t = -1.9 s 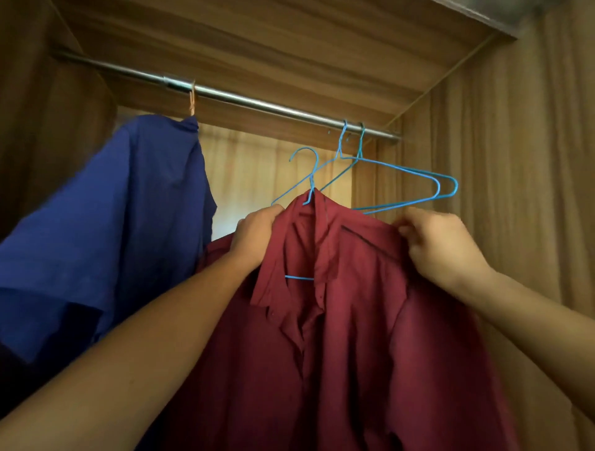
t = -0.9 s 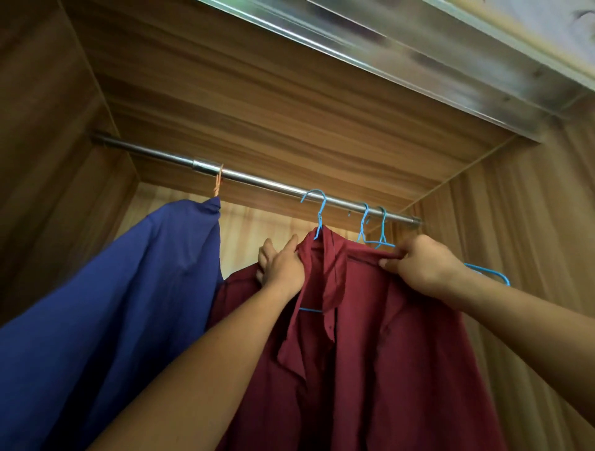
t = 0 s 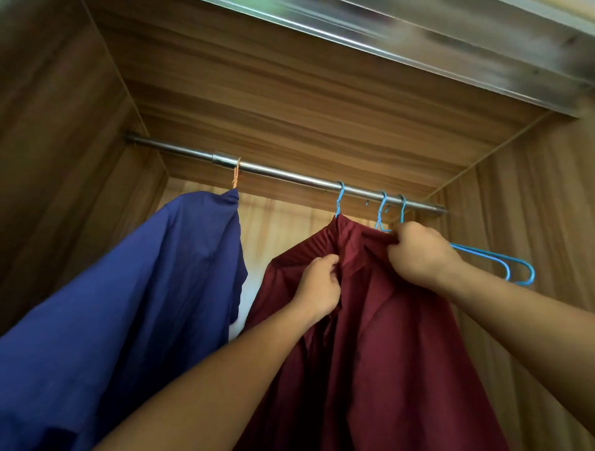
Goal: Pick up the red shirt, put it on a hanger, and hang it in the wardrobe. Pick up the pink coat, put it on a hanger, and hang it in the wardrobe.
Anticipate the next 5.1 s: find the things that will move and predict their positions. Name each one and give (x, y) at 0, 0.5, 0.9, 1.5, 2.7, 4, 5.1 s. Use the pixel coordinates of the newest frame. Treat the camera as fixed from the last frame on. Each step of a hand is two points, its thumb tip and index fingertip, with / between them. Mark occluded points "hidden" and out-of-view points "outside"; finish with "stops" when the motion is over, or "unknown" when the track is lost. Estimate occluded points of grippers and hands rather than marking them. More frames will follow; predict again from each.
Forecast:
red shirt: (363, 349) (357, 384) (350, 423) (350, 423) (350, 423) (350, 423) hidden
left hand: (326, 277)/(342, 270) (332, 300)/(337, 283) outside unknown
right hand: (393, 249)/(392, 249) (394, 281)/(392, 260) outside outside unknown

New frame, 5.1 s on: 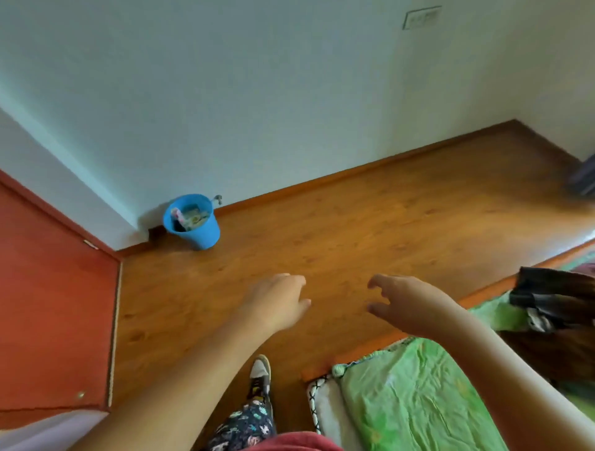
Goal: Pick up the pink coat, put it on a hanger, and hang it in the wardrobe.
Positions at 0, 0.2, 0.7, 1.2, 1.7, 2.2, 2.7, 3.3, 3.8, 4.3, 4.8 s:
left hand: (313, 295)/(306, 276) (321, 259)/(321, 244) (316, 173)/(324, 167) (430, 165)/(439, 162) (558, 156)/(565, 158) outside outside outside outside outside outside
right hand: (364, 304)/(365, 285) (376, 272)/(384, 260) (350, 187)/(365, 185) (458, 190)/(470, 196) (582, 182)/outside outside outside outside outside outside outside

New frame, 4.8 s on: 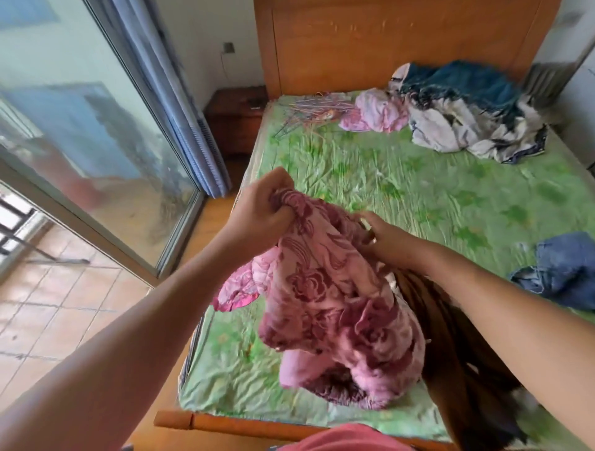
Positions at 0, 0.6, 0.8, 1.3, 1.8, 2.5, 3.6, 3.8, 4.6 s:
pink floral coat: (330, 302) (310, 304) (319, 307) (374, 297) (376, 319) (443, 310) (454, 331) (422, 313) (456, 270)
left hand: (283, 209)/(289, 200) (289, 211)/(288, 200) (313, 213)/(312, 205) (331, 283)/(322, 280) (398, 244)/(402, 250) (414, 309)/(393, 269) (523, 260)/(527, 219) (415, 237)/(420, 206) (378, 112)/(413, 85)
right hand: (343, 248)/(347, 217) (325, 222)/(327, 231) (324, 248)/(331, 249) (410, 215)/(421, 218) (423, 267)/(415, 238) (509, 235)/(490, 251) (544, 230)/(546, 227) (553, 196)/(543, 174) outside

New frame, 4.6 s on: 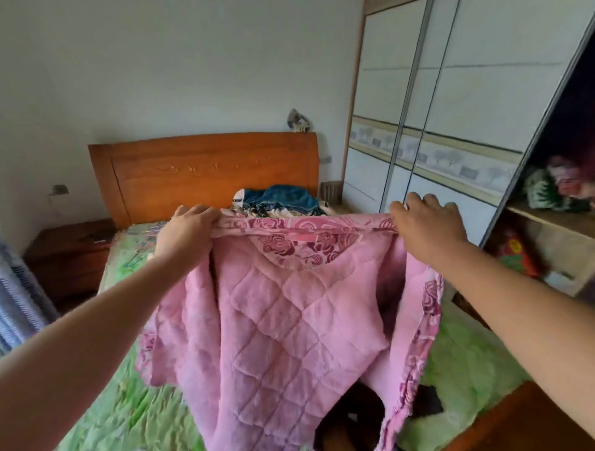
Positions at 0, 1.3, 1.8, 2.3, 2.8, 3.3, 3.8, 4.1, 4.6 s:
pink floral coat: (293, 325) outside outside outside outside outside (580, 179) (593, 166) outside
left hand: (201, 234)/(219, 216) outside outside outside outside outside (582, 161)/(587, 158) outside outside
right hand: (416, 224)/(404, 211) outside outside outside outside outside outside outside outside

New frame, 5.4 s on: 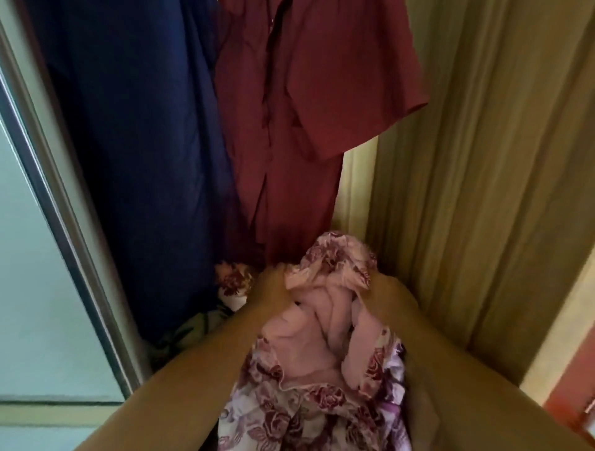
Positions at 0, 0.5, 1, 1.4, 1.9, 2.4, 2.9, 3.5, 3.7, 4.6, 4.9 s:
blue wire hanger: hidden outside outside outside outside outside outside (409, 171) (363, 246) (264, 312) (287, 292)
pink floral coat: (321, 353) (314, 313) hidden hidden hidden hidden hidden (352, 289) (352, 289) (322, 362) (322, 352)
left hand: (298, 291)/(288, 277) (307, 248)/(296, 231) (251, 22)/(250, 37) outside outside outside outside (402, 156)/(413, 172) (356, 224)/(359, 239) (255, 306)/(264, 316) (281, 286)/(290, 292)
right hand: (358, 285)/(360, 272) (344, 191)/(350, 191) outside outside outside outside outside outside (425, 23)/(455, 33) (374, 255)/(376, 239) (356, 241)/(349, 232)

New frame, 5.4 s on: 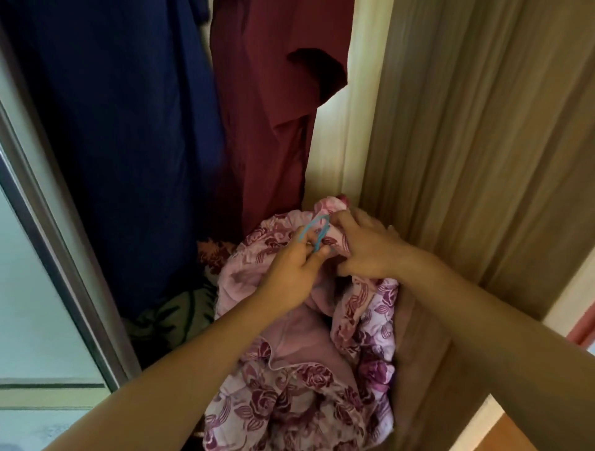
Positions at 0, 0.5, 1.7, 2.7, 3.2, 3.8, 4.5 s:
blue wire hanger: (317, 245) (318, 236) (291, 217) (304, 192) (318, 151) (284, 152) outside
pink floral coat: (302, 335) (299, 337) (287, 323) (283, 295) (286, 275) (284, 337) hidden
left hand: (323, 246)/(318, 231) (250, 279)/(238, 256) (207, 268)/(200, 257) (215, 206)/(213, 191) (251, 210)/(261, 191) (216, 198)/(189, 153) (97, 68)/(94, 26)
right hand: (336, 271)/(331, 219) (341, 224)/(336, 208) (320, 201)/(318, 193) (305, 186)/(319, 198) (318, 151)/(346, 159) (348, 133)/(376, 140) outside

